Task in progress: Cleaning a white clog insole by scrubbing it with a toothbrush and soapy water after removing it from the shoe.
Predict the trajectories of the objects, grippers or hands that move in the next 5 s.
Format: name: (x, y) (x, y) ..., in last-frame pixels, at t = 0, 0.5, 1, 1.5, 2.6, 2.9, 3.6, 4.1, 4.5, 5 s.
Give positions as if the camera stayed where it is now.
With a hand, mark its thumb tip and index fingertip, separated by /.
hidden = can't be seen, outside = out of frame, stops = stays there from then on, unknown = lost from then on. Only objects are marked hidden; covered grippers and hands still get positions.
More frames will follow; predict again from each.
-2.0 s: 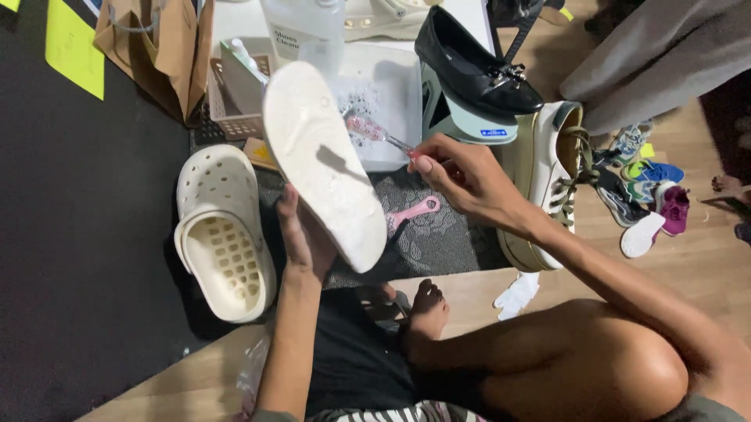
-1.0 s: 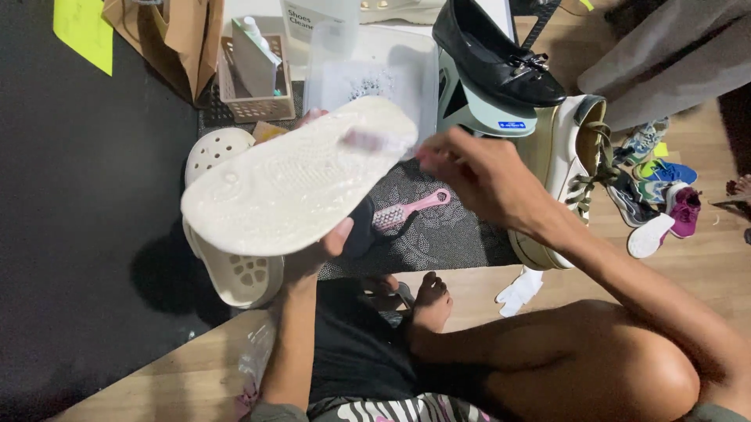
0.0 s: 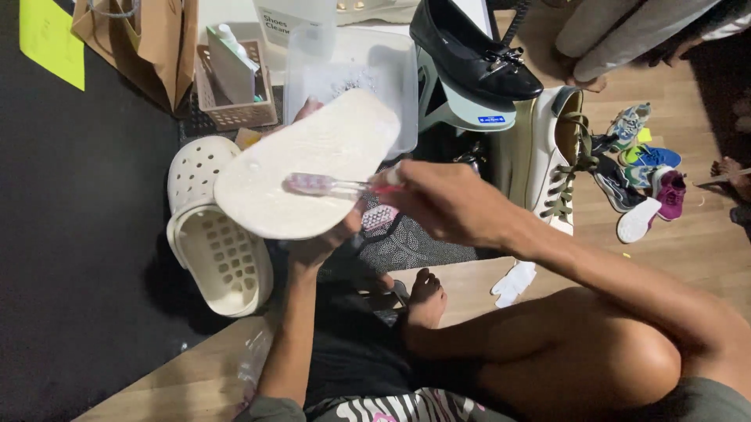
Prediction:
white clog insole: (305, 166) (306, 169) (301, 160) (312, 151) (320, 146) (303, 148) (278, 149) (275, 156) (294, 137) (343, 136)
red and clear toothbrush: (352, 186) (371, 132) (352, 175) (351, 189) (345, 189) (356, 173) (406, 99) (426, 96) (408, 107) (402, 114)
left hand: (298, 136)/(320, 117) (358, 186)/(356, 190) (335, 177)/(345, 181) (316, 174)/(351, 178) (305, 166)/(350, 169) (344, 173)/(328, 184) (308, 163)/(304, 165) (306, 203)/(273, 155) (304, 172)/(285, 134) (284, 127)/(353, 119)
right hand: (395, 186)/(395, 182) (402, 176)/(406, 176) (395, 182)/(395, 185) (401, 185)/(409, 206) (397, 191)/(393, 192) (398, 178)/(400, 183) (423, 128)/(439, 134) (438, 118)/(443, 125) (436, 120)/(430, 133) (430, 131)/(419, 131)

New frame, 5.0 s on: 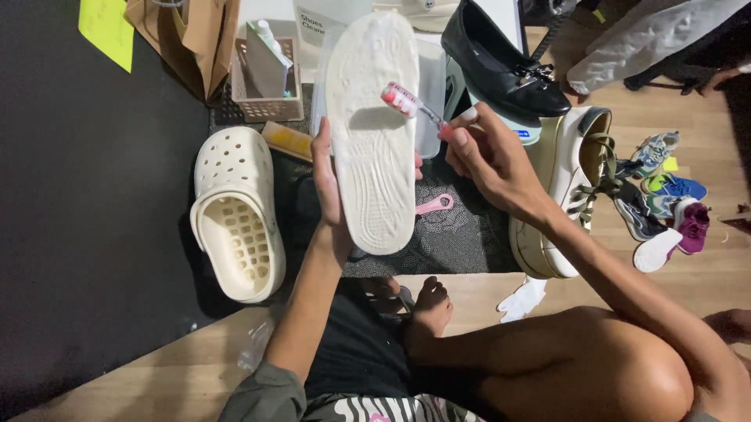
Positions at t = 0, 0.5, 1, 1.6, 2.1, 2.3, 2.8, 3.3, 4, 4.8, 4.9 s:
white clog insole: (372, 132) (343, 128) (346, 133) (354, 177) (363, 192) (355, 178) (327, 167) (308, 163) (284, 169) (286, 149) (282, 142)
red and clear toothbrush: (431, 115) (442, 119) (375, 192) (408, 120) (376, 174) (408, 125) (398, 133) (407, 78) (378, 110) (390, 137) (402, 106)
left hand: (317, 119)/(382, 117) (289, 107)/(351, 97) (349, 195)/(300, 122) (304, 152)/(358, 148) (320, 162)/(374, 147) (313, 169)/(370, 153) (281, 161)/(340, 137) (245, 169)/(307, 136) (212, 173)/(278, 129) (232, 171)/(277, 129) (230, 168)/(280, 124)
right hand: (457, 134)/(446, 133) (466, 129)/(465, 123) (415, 187)/(415, 194) (441, 139)/(447, 147) (418, 171)/(421, 171) (440, 136)/(447, 140) (433, 155)/(436, 161) (435, 110)/(441, 108) (406, 114)/(398, 111) (397, 123)/(407, 125) (410, 115)/(413, 115)

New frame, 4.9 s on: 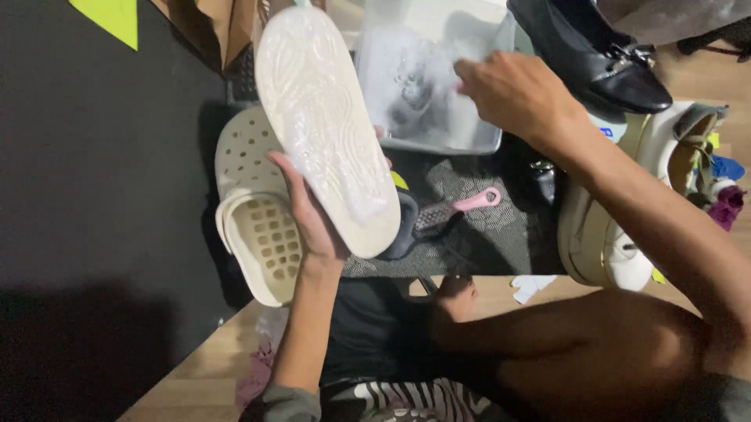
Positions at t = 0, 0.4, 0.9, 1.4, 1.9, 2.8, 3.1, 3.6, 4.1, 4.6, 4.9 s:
white clog insole: (326, 132) (339, 140) (379, 135) (376, 134) (395, 131) (417, 156) (424, 157) (431, 155) (414, 149) (409, 142) (404, 149)
red and clear toothbrush: (455, 87) (485, 76) (489, 95) (487, 98) (440, 160) (432, 162) (461, 113) (470, 92) (456, 142) (433, 212) (451, 144)
left hand: (271, 164)/(322, 109) (282, 155)/(336, 105) (316, 136)/(381, 96) (315, 128)/(400, 104) (343, 125)/(411, 121) (359, 151)/(436, 127) (364, 152)/(444, 143) (375, 163)/(434, 143) (340, 134)/(438, 151) (349, 147)/(430, 124) (348, 141)/(425, 117)
right hand: (464, 98)/(467, 97) (506, 82)/(524, 71) (520, 108)/(531, 87) (522, 100)/(535, 105) (487, 157)/(487, 157) (482, 159)/(493, 156) (496, 134)/(489, 133) (498, 116)/(500, 120) (497, 166)/(491, 156) (486, 191)/(467, 179) (491, 165)/(482, 160)

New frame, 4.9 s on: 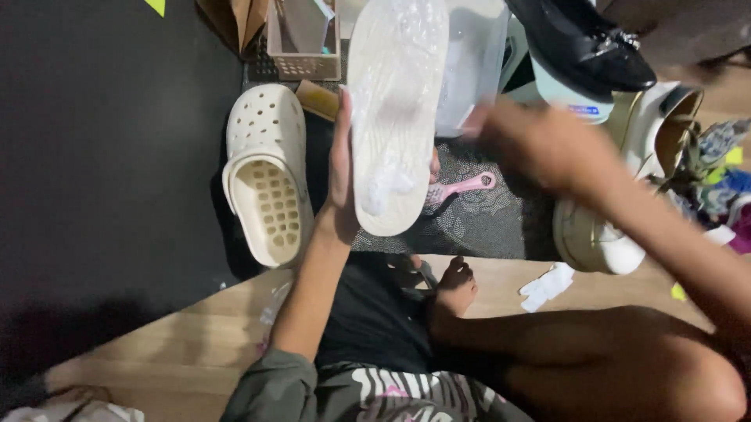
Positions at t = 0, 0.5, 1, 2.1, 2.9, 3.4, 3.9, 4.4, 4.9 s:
white clog insole: (395, 113) (403, 115) (392, 113) (386, 101) (371, 101) (411, 160) (408, 148) (391, 143) (338, 134)
red and clear toothbrush: (444, 117) (451, 146) (451, 162) (436, 168) (443, 165) (464, 149) (455, 129) (415, 167) (393, 151)
pink scrub brush: (459, 188) (459, 188) (459, 188) (459, 188) (459, 188) (459, 188) (459, 188) (459, 188) (436, 191)
left hand: (341, 98)/(418, 86) (340, 108)/(425, 99) (327, 110)/(419, 109) (334, 87)/(418, 103) (330, 101)/(402, 74) (354, 133)/(430, 145) (346, 133)/(418, 119) (387, 147)/(404, 128) (327, 137)/(355, 121)
right hand: (481, 137)/(473, 134) (494, 148)/(496, 148) (494, 164)/(490, 164) (473, 173)/(477, 171) (479, 168)/(484, 178) (488, 164)/(497, 177) (478, 152)/(488, 167) (450, 166)/(457, 168) (465, 188)/(456, 185)

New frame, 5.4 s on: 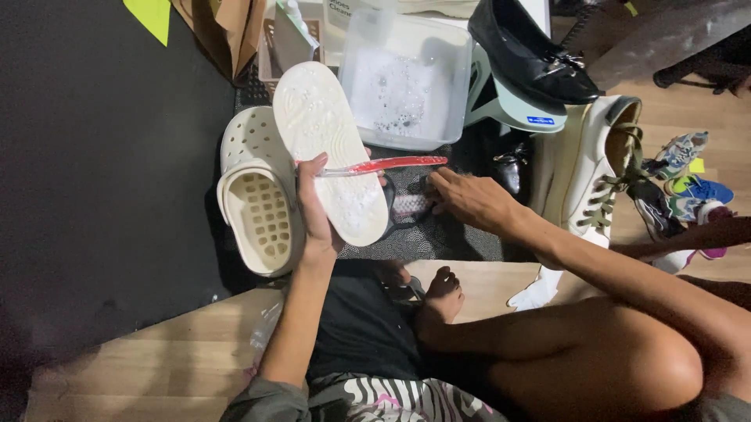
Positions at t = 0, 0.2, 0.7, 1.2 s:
white clog insole: (330, 152) (333, 158) (304, 124) (371, 134)
red and clear toothbrush: (378, 165) (380, 168) (354, 106) (403, 154)
left hand: (322, 153)/(345, 137) (323, 153)/(348, 139) (292, 151)/(324, 108) (358, 167)/(401, 151)
right hand: (440, 208)/(437, 186) (441, 215)/(447, 208) (515, 152)/(478, 124) (444, 171)/(463, 118)

